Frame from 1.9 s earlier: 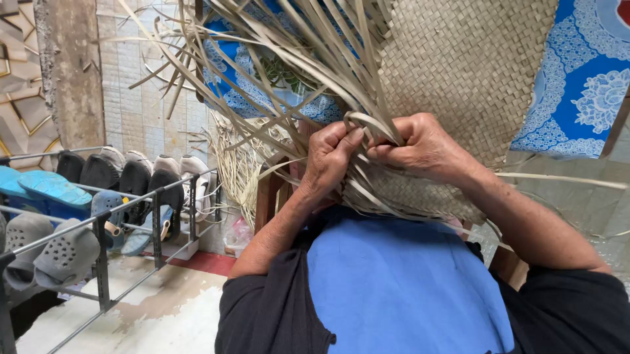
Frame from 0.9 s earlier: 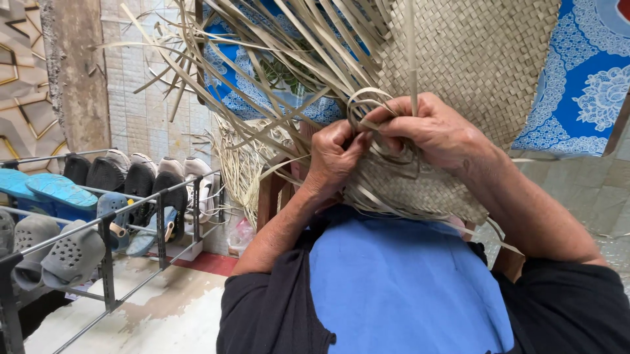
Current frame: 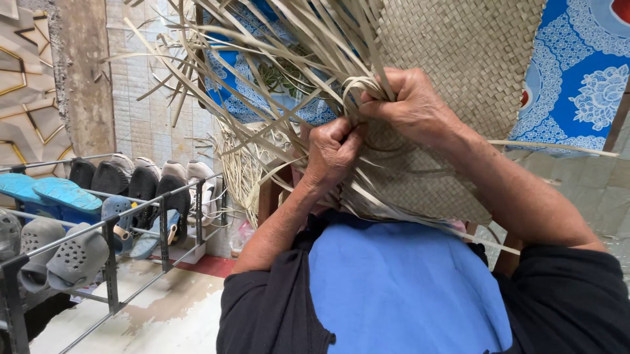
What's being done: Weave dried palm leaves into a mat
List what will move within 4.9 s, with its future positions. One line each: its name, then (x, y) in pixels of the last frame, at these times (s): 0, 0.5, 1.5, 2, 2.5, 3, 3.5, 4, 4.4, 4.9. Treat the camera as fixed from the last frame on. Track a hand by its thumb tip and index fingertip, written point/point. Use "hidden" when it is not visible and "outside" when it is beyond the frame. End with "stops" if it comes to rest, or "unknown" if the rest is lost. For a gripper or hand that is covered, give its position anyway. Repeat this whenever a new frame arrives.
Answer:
single dried palm leaf strip: hidden hidden hidden hidden hidden hidden (417, 160) (370, 122) (360, 123) (327, 142)
left hand: (366, 127)/(356, 138) (360, 127)/(359, 133) (361, 123)/(361, 132) (252, 7)/(253, 23) (353, 139)/(341, 142) (346, 129)/(335, 138) (421, 221)/(429, 209) (374, 122)/(354, 124) (344, 139)/(345, 141) (287, 178)/(285, 181)
right hand: (357, 111)/(367, 109) (385, 169)/(387, 167) (403, 164)/(409, 166) (418, 162)/(412, 169) (365, 127)/(359, 112) (373, 137)/(386, 134) (393, 90)/(386, 79) (383, 105)/(385, 82) (376, 105)/(383, 78) (378, 103)/(383, 79)

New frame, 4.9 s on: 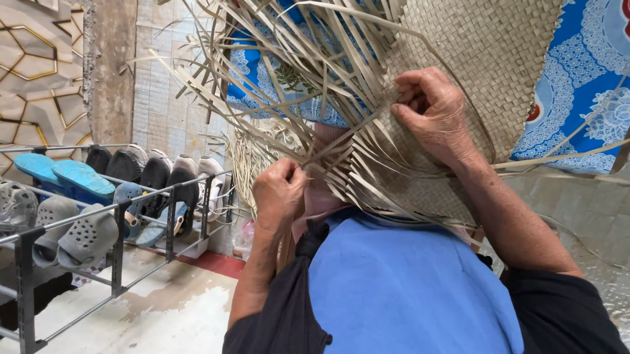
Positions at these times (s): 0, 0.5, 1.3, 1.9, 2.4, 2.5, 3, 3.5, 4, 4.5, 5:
single dried palm leaf strip: (340, 140) (346, 161) (343, 159) (380, 135) (378, 167) (378, 162) (388, 178) stops
left hand: (298, 172)/(296, 174) (343, 170)/(345, 167) (335, 162)/(336, 168) (283, 153)/(290, 159) (370, 166)/(378, 159) (357, 156)/(362, 140) (386, 181)/(390, 177) (383, 178)/(386, 178) (384, 177)/(386, 176) stops
right hand: (392, 104)/(398, 82) (352, 166)/(352, 167) (365, 167)/(343, 150) (468, 120)/(481, 145) (384, 171)/(380, 179) (388, 170)/(383, 175) (392, 179)/(392, 187) (388, 179)/(389, 189) (385, 178)/(390, 188) (387, 176)/(392, 187) (390, 176)/(393, 185)

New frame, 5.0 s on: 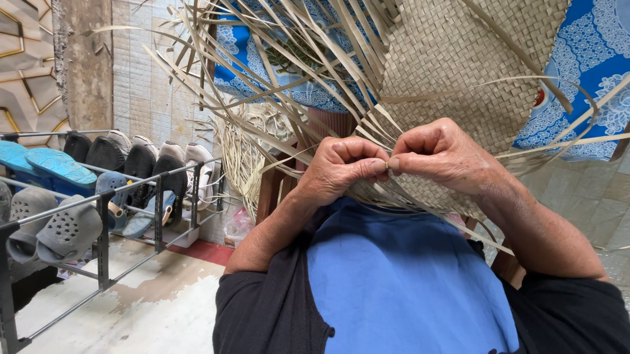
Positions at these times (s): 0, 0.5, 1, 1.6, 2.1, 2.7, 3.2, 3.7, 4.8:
single dried palm leaf strip: (388, 165) (388, 165) (391, 166) (388, 162) (388, 162) (384, 157) (387, 152) (393, 150) (397, 155)
left hand: (388, 166)/(391, 164) (390, 165)/(391, 162) (391, 169)/(394, 166) (390, 166)/(391, 161) (388, 164)/(390, 160) (384, 160)/(385, 157) (381, 159)/(381, 156) (391, 152)/(392, 150) (401, 169)/(391, 174)
right hand: (389, 164)/(393, 174) (392, 165)/(396, 174) (392, 167)/(398, 175) (390, 165)/(396, 171) (390, 165)/(396, 172) (384, 157)/(391, 169) (393, 156)/(389, 156) (397, 149)/(399, 155) (402, 157)/(411, 175)

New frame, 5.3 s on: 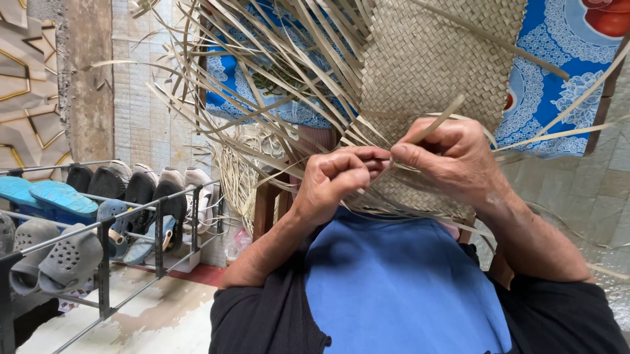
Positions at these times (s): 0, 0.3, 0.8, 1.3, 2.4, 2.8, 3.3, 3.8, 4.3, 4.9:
woven palm leaf mat with loose strands: (415, 98) (415, 98) (415, 98) (415, 98) (415, 98) (415, 98) (420, 90) (420, 86) stops
single dried palm leaf strip: (399, 149) (393, 154) (400, 148) (448, 131) (478, 123) (399, 8) (353, 117) (327, 134) (349, 121) (329, 132)
left hand: (373, 175)/(369, 187) (387, 174)/(380, 177) (370, 175)/(377, 175) (381, 172)/(366, 182) (372, 180)/(359, 190) (176, 156)/(114, 161) (359, 125)/(340, 127) (251, 158)/(255, 143) (338, 137)/(337, 132) (292, 153)/(294, 133)
right hand: (391, 148)/(394, 150) (379, 159)/(386, 165) (394, 152)/(398, 160) (465, 109)/(461, 122) (588, 81)/(563, 93) (430, 99)/(422, 53) (379, 104)/(377, 78) (378, 103)/(374, 78) (367, 108)/(367, 85) (368, 107)/(368, 82)

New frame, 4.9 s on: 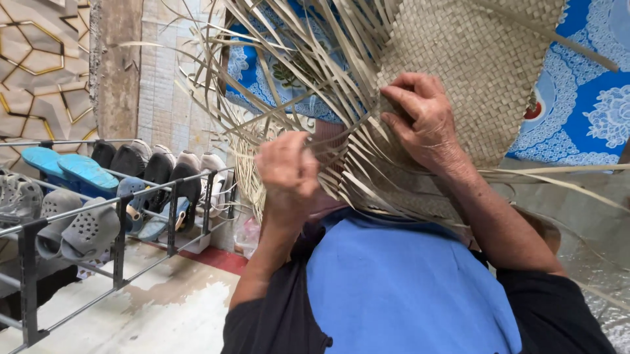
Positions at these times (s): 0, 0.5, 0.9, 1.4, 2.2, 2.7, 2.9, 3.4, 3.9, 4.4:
single dried palm leaf strip: (340, 136) (358, 125) (357, 126) (359, 126) (353, 133) hidden hidden hidden hidden hidden
left hand: (301, 153)/(305, 134) (339, 137)/(344, 136) (345, 136)/(344, 138) (352, 137)/(351, 141) (352, 134)/(353, 131) (354, 135)/(356, 135) (352, 135)/(353, 134) (357, 137)/(357, 140) (358, 132)/(353, 140) (361, 133)/(361, 137)
right hand: (381, 113)/(383, 88) (381, 115)/(384, 91) (383, 115)/(385, 91) (382, 116)/(384, 91) (357, 160)/(358, 158) (367, 153)/(368, 148) (369, 149)/(362, 147) (357, 125)/(352, 124) (364, 166)/(366, 159) (375, 152)/(376, 154)

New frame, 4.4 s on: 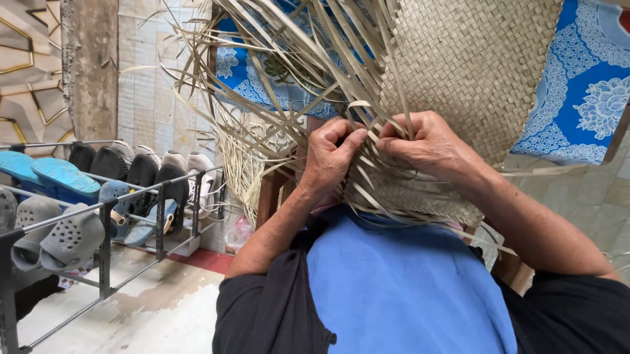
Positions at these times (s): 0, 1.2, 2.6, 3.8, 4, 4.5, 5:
left hand: (364, 130)/(363, 135) (358, 124)/(362, 130) (364, 130)/(367, 129) (384, 110)/(379, 121) (323, 63)/(336, 57) (316, 93)/(302, 96) (365, 121)/(352, 129)
right hand: (378, 150)/(380, 152) (375, 151)/(380, 156) (375, 113)/(371, 106) (421, 164)/(420, 173) (426, 168)/(422, 173) (394, 140)/(391, 125) (365, 119)/(374, 104)

